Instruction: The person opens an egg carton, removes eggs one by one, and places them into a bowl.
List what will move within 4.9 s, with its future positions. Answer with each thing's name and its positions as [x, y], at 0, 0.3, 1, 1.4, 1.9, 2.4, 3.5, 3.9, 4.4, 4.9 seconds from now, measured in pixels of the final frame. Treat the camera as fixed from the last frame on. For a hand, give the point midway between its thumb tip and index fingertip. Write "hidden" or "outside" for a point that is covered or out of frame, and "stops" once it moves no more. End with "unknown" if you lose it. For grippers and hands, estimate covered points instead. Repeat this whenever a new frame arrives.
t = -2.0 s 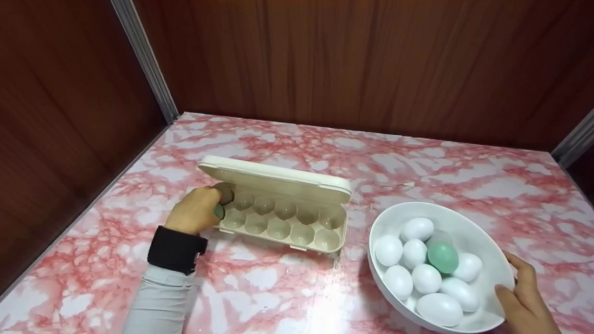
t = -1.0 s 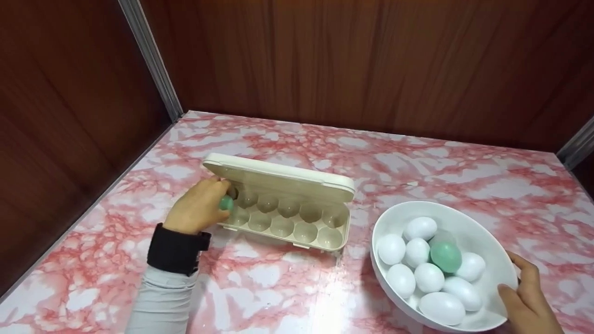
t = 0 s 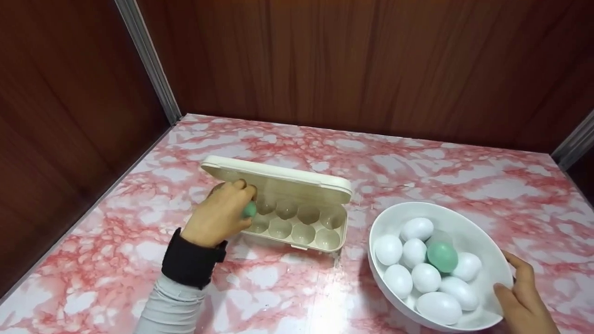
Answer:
green egg: [248, 210] [263, 213] [303, 218] [323, 221] [363, 225] [413, 243] [412, 256] stops
left hand: [255, 208] [272, 213] [307, 218] [326, 220] [370, 224] [422, 241] [414, 249] [414, 232] [356, 216] [313, 211]

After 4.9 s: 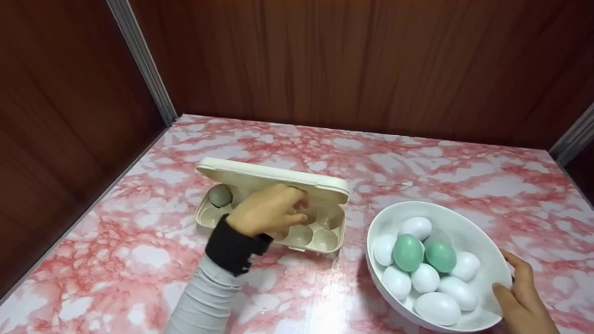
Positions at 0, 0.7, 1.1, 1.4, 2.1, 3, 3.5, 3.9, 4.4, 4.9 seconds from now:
gray egg: [220, 195] [223, 194] [224, 193] [225, 194] [225, 196] [221, 196] [239, 199] [265, 207] [302, 218] [325, 218]
left hand: [311, 212] [248, 201] [237, 195] [237, 198] [230, 196] [221, 197] [239, 202] [266, 209] [304, 221] [331, 217]

